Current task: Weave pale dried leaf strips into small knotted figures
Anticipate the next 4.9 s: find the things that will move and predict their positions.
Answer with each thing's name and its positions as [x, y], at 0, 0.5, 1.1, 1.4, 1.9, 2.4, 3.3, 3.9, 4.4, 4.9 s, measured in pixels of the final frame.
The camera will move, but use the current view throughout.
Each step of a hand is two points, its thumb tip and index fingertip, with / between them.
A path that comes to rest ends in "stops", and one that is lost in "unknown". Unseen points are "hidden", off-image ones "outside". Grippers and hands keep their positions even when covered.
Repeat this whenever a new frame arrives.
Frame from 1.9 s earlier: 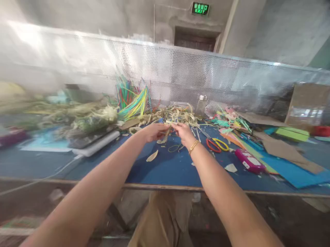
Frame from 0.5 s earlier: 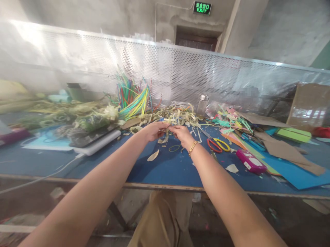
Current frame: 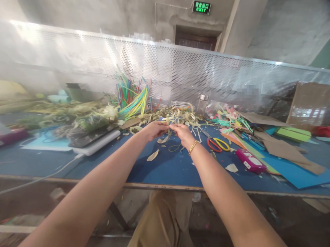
small knotted leaf figure: [170, 127] [169, 128] [171, 126] [171, 126] [173, 125] [178, 131] [187, 139] stops
left hand: [172, 129]/[168, 128] [171, 127]/[168, 127] [172, 131]/[170, 129] [172, 132]/[170, 130] [172, 132]/[170, 128] [169, 124]/[166, 124] [168, 131]/[169, 132] [165, 133]/[169, 134] [165, 129]/[164, 130] [174, 122]/[178, 125]

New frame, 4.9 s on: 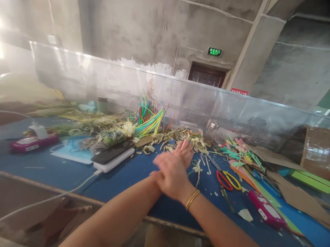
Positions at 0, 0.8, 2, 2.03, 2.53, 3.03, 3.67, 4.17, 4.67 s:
left hand: [189, 150]/[191, 153] [197, 165]/[197, 164] [190, 147]/[185, 144] [191, 147]/[186, 145] [180, 134]/[175, 132] [181, 144]/[180, 141] [178, 130]/[177, 130] [173, 139]/[171, 136] [176, 118]/[175, 120]
right hand: [153, 173]/[154, 166] [113, 212]/[133, 193] [157, 179]/[157, 177] [157, 180]/[157, 178] [155, 183]/[156, 180] [154, 184]/[155, 183] [155, 185]/[155, 183] [154, 185]/[154, 184] [165, 171]/[162, 169]

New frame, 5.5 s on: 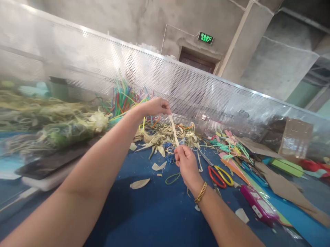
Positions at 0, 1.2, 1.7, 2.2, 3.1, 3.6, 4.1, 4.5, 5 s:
narrow pale dried leaf strip: [174, 130] [174, 136] [169, 135] [182, 135] [184, 131] [180, 132] [175, 133] [173, 133] [173, 144]
left hand: [170, 115]/[168, 116] [176, 124]/[169, 127] [169, 117]/[161, 121] [172, 121]/[166, 124] [188, 125]/[188, 124] [184, 118]/[180, 119] [177, 116]/[174, 117] [172, 113]/[169, 115] [159, 142]/[158, 138]
right hand: [179, 147]/[175, 153] [174, 149]/[170, 157] [173, 150]/[169, 157] [181, 147]/[175, 149] [178, 147]/[175, 150] [176, 148]/[173, 152] [175, 150]/[172, 154] stops

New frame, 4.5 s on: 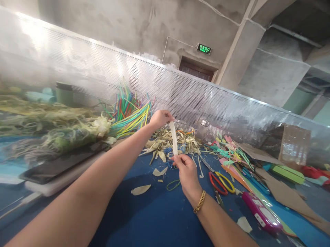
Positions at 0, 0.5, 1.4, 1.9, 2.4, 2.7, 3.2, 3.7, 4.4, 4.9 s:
narrow pale dried leaf strip: [174, 139] [175, 149] [180, 143] [191, 144] [193, 143] [185, 131] [183, 130] [182, 129] [182, 129] [185, 131]
wide pale dried leaf strip: hidden hidden [165, 141] [182, 150] [188, 139] [190, 140] [191, 138] [186, 142] [190, 150] [186, 150]
left hand: [173, 119]/[170, 120] [160, 148]/[159, 143] [167, 129]/[172, 128] [185, 133]/[185, 133] [180, 148]/[180, 145] [181, 149]/[183, 145] [185, 153]/[187, 154] [182, 151]/[182, 154] [183, 157]/[184, 156] [183, 149]/[182, 147]
right hand: [174, 156]/[172, 161] [175, 157]/[172, 160] [179, 153]/[175, 153] [187, 149]/[185, 148] [191, 148]/[190, 149] [182, 156]/[185, 154] [181, 151]/[183, 155] [185, 150]/[186, 155] [187, 148]/[187, 153] [184, 151]/[188, 153]

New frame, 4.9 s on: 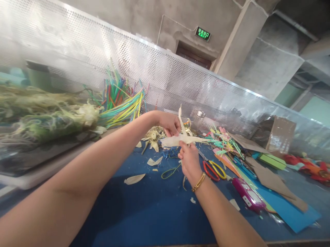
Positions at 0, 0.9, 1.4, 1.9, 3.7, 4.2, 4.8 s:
narrow pale dried leaf strip: [181, 121] [188, 119] [188, 128] [166, 136] [193, 133] [179, 134] [194, 132]
wide pale dried leaf strip: [181, 140] [185, 135] [181, 131] [175, 128] [173, 148] [168, 152] [181, 142]
left hand: [178, 138]/[177, 137] [183, 140]/[185, 140] [186, 123]/[184, 123] [177, 108]/[173, 112] [183, 137]/[183, 138] [173, 137]/[168, 141] [157, 123]/[155, 126]
right hand: [179, 141]/[183, 142] [189, 137]/[187, 145] [177, 142]/[179, 146] [173, 145]/[174, 147] [185, 138]/[177, 140] [183, 138]/[178, 138] [199, 138]/[199, 143]

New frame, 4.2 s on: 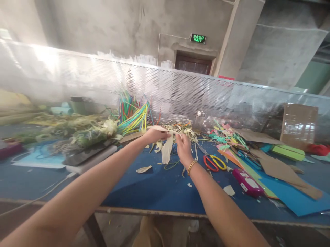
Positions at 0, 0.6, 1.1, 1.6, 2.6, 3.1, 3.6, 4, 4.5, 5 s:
narrow pale dried leaf strip: [174, 132] [190, 130] [187, 133] [195, 124] [168, 157] [175, 140] [164, 146] [164, 125] [169, 139] [180, 132]
wide pale dried leaf strip: [167, 148] [180, 140] [173, 149] [163, 132] [163, 133] [169, 138] [168, 136] [169, 137] stops
left hand: [170, 136]/[167, 140] [155, 126]/[153, 129] [172, 144]/[170, 141] [168, 138]/[170, 137] [168, 138]/[172, 137] [172, 142]/[171, 143] [171, 141]/[169, 142] [171, 140]/[172, 137] [170, 141]/[170, 140] [171, 142]/[169, 143]
right hand: [177, 135]/[175, 136] [195, 135]/[195, 139] [186, 134]/[187, 140] [181, 138]/[180, 143] [175, 145]/[174, 143] [176, 139]/[177, 148] [176, 142]/[173, 145] [166, 149]/[170, 154] [169, 147]/[170, 145] [169, 144]/[171, 145]

